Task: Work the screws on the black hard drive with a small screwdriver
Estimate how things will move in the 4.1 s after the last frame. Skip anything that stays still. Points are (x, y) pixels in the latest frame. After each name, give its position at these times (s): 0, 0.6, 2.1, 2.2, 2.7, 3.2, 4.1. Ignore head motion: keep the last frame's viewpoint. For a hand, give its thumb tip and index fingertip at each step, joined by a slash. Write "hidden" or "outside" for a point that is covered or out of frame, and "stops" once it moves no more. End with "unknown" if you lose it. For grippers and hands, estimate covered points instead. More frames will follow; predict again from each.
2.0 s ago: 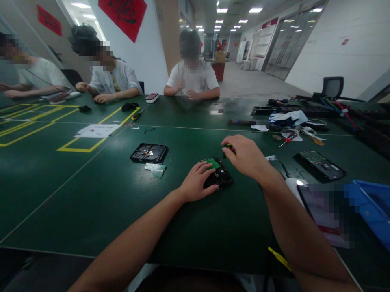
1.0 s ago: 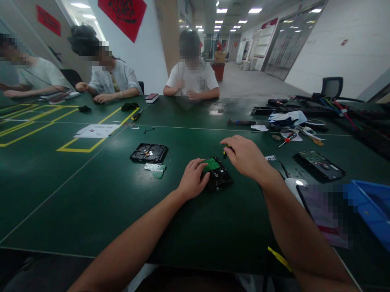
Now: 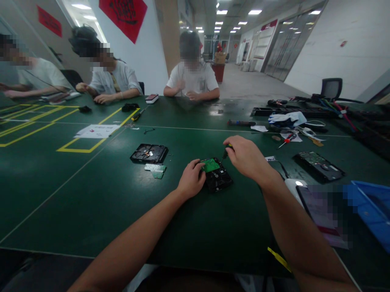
left hand: (203, 172)/(205, 163) (203, 172)/(205, 163) (214, 182)/(216, 171) stops

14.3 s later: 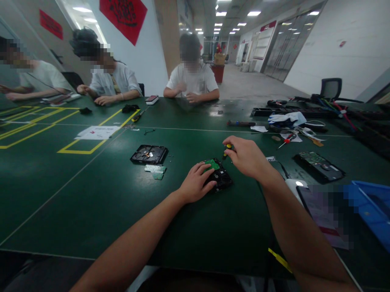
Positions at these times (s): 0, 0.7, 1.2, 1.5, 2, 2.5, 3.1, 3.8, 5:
right hand: (227, 150)/(222, 145) (227, 149)/(223, 146) (223, 149)/(227, 147) (223, 150)/(227, 148) (222, 150)/(229, 149) (223, 147)/(231, 150) (227, 152)/(225, 153) stops

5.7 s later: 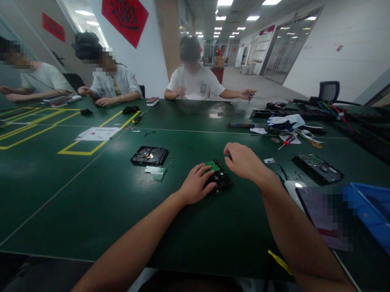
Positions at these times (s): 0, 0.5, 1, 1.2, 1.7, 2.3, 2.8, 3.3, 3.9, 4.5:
right hand: (228, 157)/(226, 156) (229, 157)/(226, 157) (228, 157)/(223, 152) (228, 157)/(223, 153) (227, 158)/(223, 153) (227, 157)/(224, 153) (226, 154)/(225, 150) stops

